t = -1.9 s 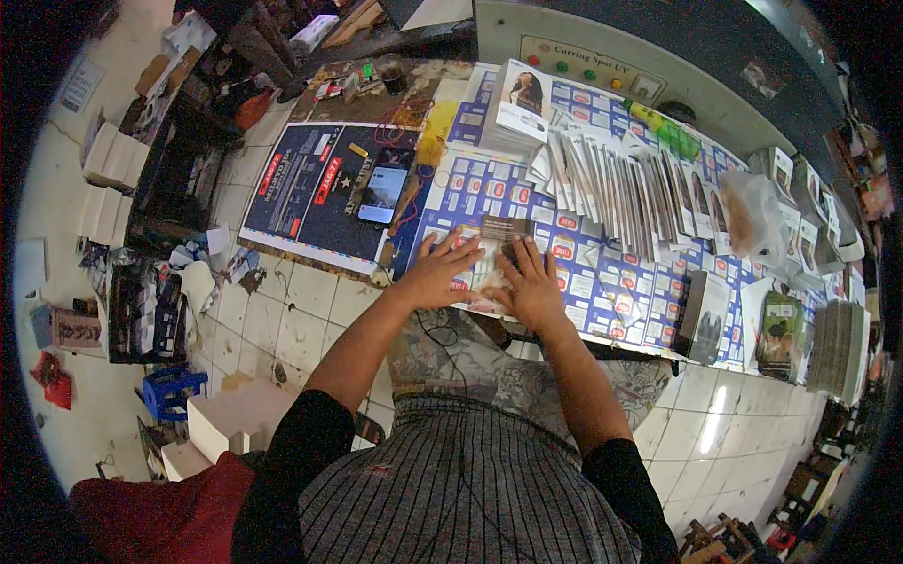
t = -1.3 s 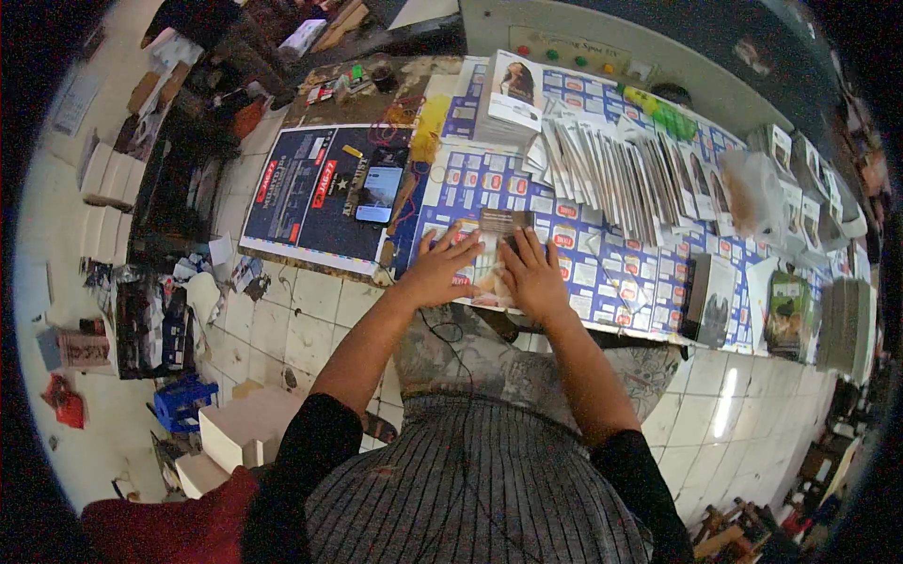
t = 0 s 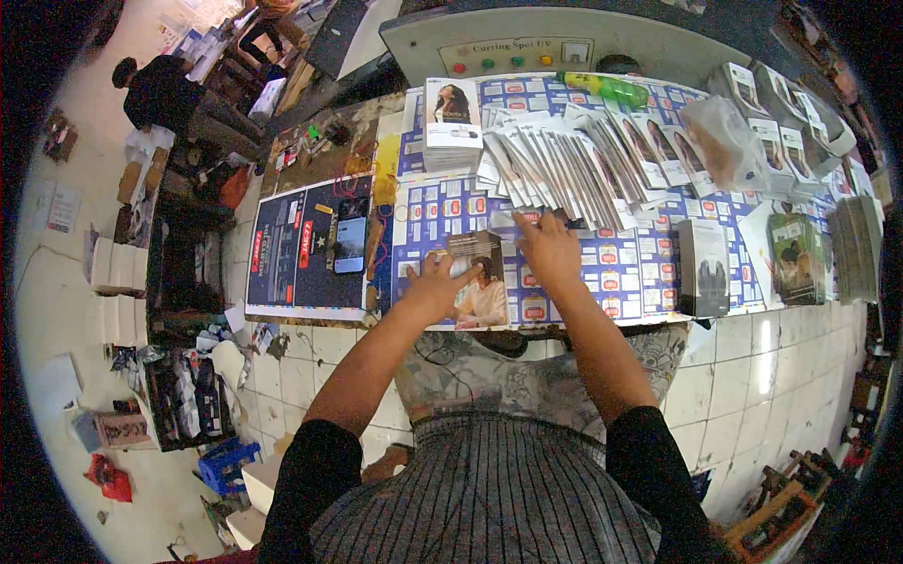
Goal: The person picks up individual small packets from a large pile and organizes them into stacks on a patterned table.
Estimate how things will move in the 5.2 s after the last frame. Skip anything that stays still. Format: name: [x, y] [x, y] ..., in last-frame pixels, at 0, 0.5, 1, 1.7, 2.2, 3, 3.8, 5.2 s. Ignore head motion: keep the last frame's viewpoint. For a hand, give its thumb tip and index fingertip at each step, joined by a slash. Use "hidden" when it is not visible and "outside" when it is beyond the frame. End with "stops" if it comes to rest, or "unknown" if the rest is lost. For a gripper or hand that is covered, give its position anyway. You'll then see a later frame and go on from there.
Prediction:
folded photo leaflet: [478, 279] [480, 275] [466, 270] [473, 274] [606, 150] [615, 163] stops
folded photo leaflet: [710, 266] [710, 266] [710, 266] [710, 266] [710, 266] [705, 261] [486, 279] [505, 272]
small clear creasing tool: [505, 221] [583, 270] [562, 249] hidden hidden hidden hidden hidden
left hand: [459, 319]/[479, 265] [455, 319]/[471, 265] [454, 310]/[458, 268] [451, 311]/[455, 268] [460, 315]/[451, 261] [462, 311]/[452, 262] [471, 301]/[488, 289] [501, 293]/[499, 262]
right hand: [524, 237]/[522, 209] [576, 291]/[571, 260] [460, 291]/[476, 255] [485, 264]/[511, 251] [603, 192]/[608, 163] [681, 287]/[707, 271] [507, 314]/[529, 268] [542, 262]/[540, 251]

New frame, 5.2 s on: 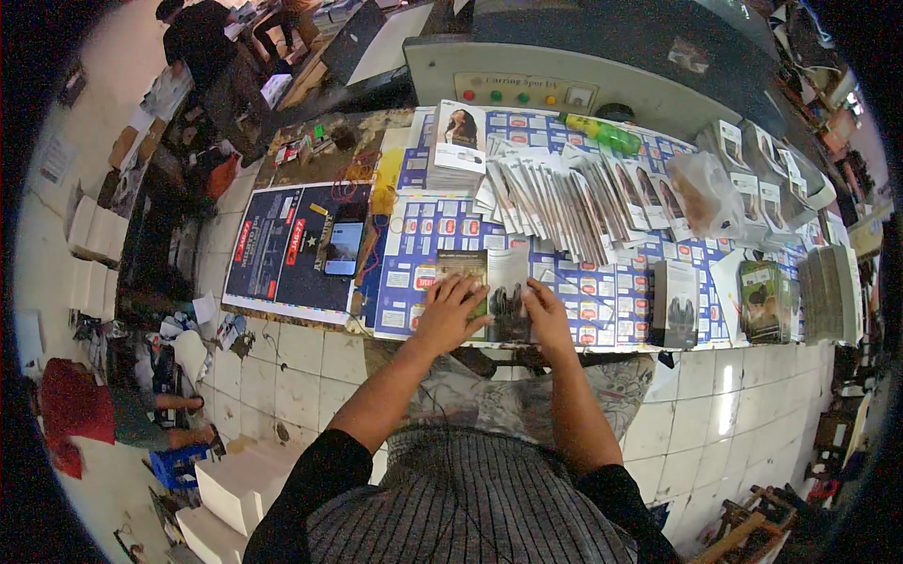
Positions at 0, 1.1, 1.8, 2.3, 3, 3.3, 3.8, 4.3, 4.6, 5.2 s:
folded photo leaflet: [490, 295] [453, 295] [455, 295] [457, 296] [458, 297] [460, 296] [458, 296] [457, 291] [591, 215] [586, 216]
small clear creasing tool: hidden hidden hidden hidden [492, 312] [496, 243] [495, 327] hidden hidden hidden
left hand: [481, 315]/[483, 285] [430, 305]/[429, 271] [437, 325]/[435, 278] [438, 325]/[435, 277] [431, 327]/[450, 282] [431, 327]/[450, 283] [431, 326]/[449, 282] [433, 324]/[442, 291] [471, 408]/[491, 349] outside
right hand: [525, 289]/[523, 279] [457, 317]/[457, 282] [457, 316]/[458, 281] [461, 312]/[464, 277] [504, 322]/[505, 290] [509, 261]/[508, 233] [512, 331]/[496, 311] [465, 293]/[473, 280] [575, 265]/[580, 240] [576, 233]/[580, 218]

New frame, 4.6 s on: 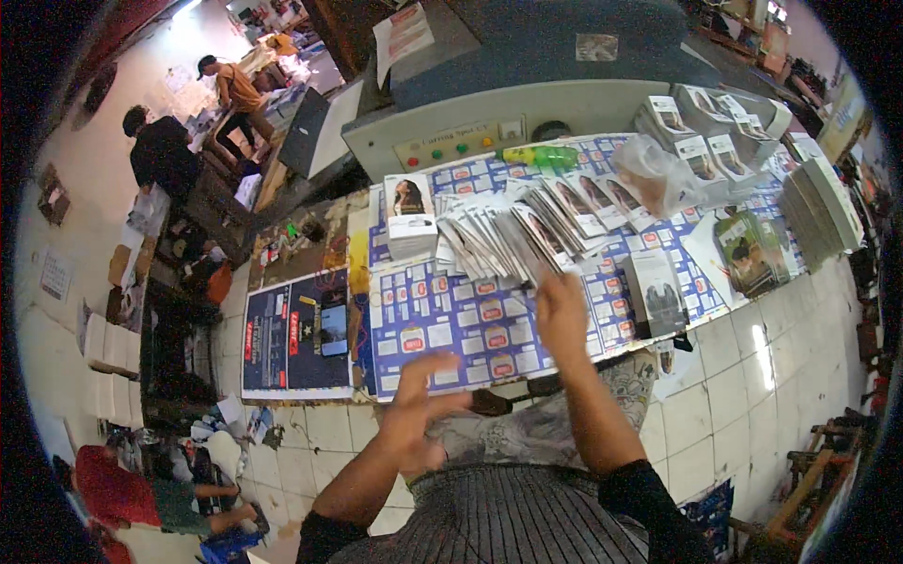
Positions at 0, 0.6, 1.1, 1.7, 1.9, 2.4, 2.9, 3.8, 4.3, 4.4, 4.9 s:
folded photo leaflet: [659, 290] [659, 290] [659, 290] [659, 290] [664, 291] [587, 278] [470, 352] [450, 352] [436, 350] [424, 352] [453, 354]
left hand: [452, 440]/[462, 386] outside [429, 401]/[457, 370] [423, 354]/[407, 330] [424, 354]/[410, 331] [466, 383]/[462, 358] [447, 356]/[460, 344] [432, 356]/[443, 343] [402, 360]/[428, 345] [383, 355]/[414, 344] [419, 351]/[400, 334]
right hand: [541, 290]/[538, 266] [542, 260]/[542, 244] [531, 284]/[540, 251] [548, 264]/[561, 239] [627, 287]/[655, 269] [581, 327]/[590, 297] [488, 362]/[507, 319] [466, 366]/[478, 324] [452, 373]/[452, 356] [449, 365]/[451, 349] [489, 338]/[495, 329]

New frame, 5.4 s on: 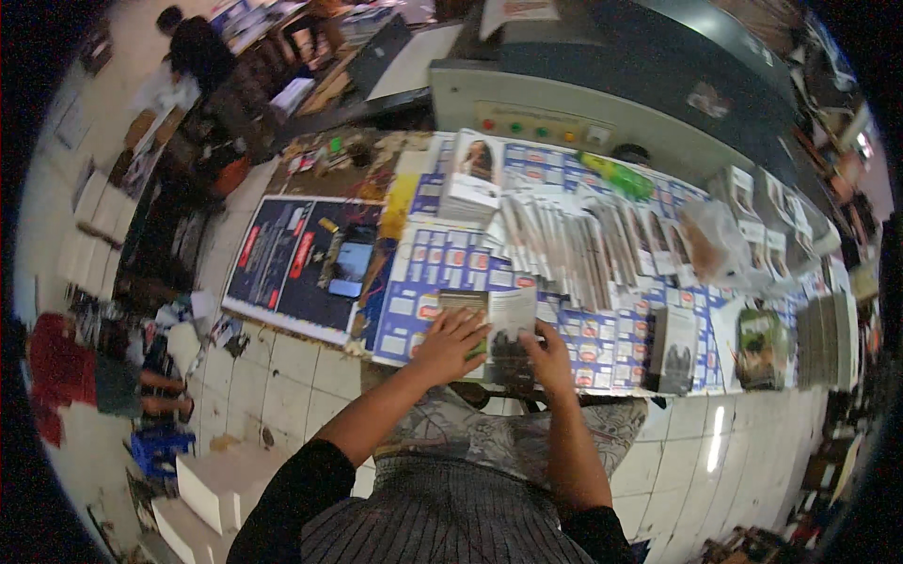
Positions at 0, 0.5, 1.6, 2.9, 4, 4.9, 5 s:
folded photo leaflet: [490, 336] [483, 325] [467, 328] stops
right hand: [529, 331]/[529, 321] [496, 341]/[501, 316] [472, 343]/[477, 308] [469, 337]/[484, 301] [464, 336]/[480, 300] [565, 348]/[596, 329] [560, 349]/[589, 329]

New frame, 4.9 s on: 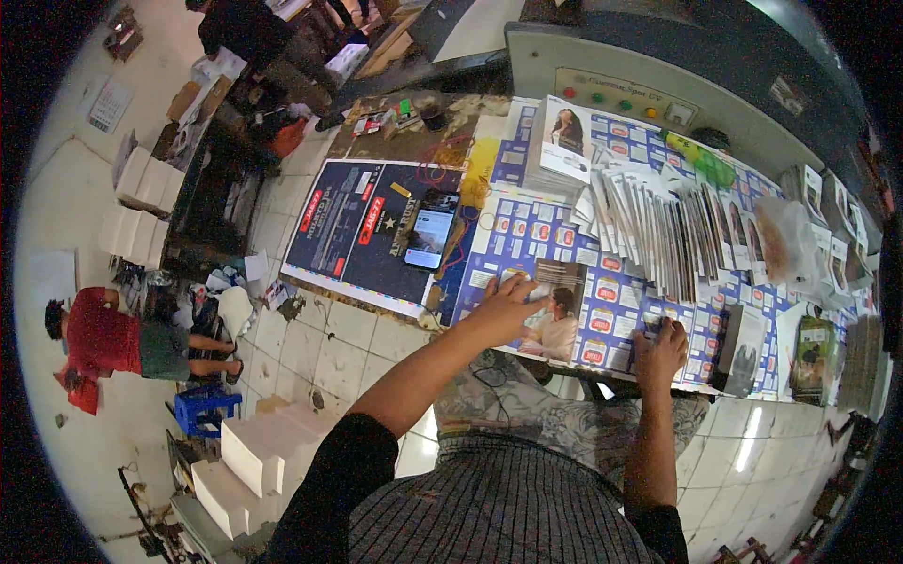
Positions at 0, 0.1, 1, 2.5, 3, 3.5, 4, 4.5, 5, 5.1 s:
folded photo leaflet: [553, 310] [553, 310] [549, 305] [717, 242] [708, 242] [694, 245] stops
folded photo leaflet: [745, 351] [745, 351] [745, 351] [745, 351] [745, 351] [700, 317] [565, 325] [542, 327] [571, 317] [574, 317]
small clear creasing tool: [645, 334] [645, 334] [596, 256] hidden hidden hidden hidden hidden hidden hidden
left hand: [528, 333]/[547, 298] [527, 333]/[546, 299] [515, 328]/[534, 291] [516, 323]/[517, 286] [519, 321]/[519, 290] [563, 351]/[566, 321] [545, 338]/[552, 328] [505, 314]/[517, 296] [558, 323]/[564, 294] [567, 331]/[568, 297]
right hand: [639, 334]/[670, 316] [634, 334]/[663, 316] [605, 280]/[612, 252] [680, 277]/[689, 254] [693, 273]/[718, 268] [671, 370]/[688, 341] [580, 341]/[612, 307] [567, 324]/[569, 318] [607, 315]/[614, 309] [615, 314]/[616, 308]

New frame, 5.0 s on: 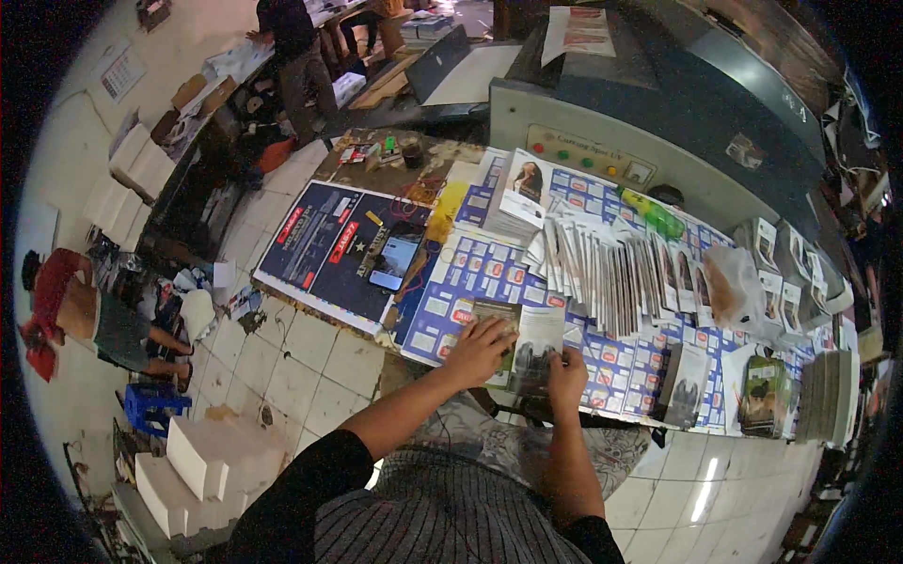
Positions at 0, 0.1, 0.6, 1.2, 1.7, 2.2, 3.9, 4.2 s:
folded photo leaflet: [518, 348] [520, 348] [509, 342] [495, 337] [494, 339] [494, 340] [492, 342] [487, 340]
small clear creasing tool: hidden hidden hidden hidden hidden hidden [534, 297] [508, 372]
left hand: [506, 355]/[513, 328] [514, 363]/[517, 332] [491, 348]/[500, 321] [467, 336]/[477, 306] [467, 363]/[479, 317] unknown
right hand: [553, 350]/[560, 346] [560, 349]/[562, 344] [520, 349]/[530, 325] [489, 351]/[503, 317] [484, 352]/[500, 318] [484, 354]/[499, 322] [542, 313]/[548, 291] [527, 379]/[514, 361]

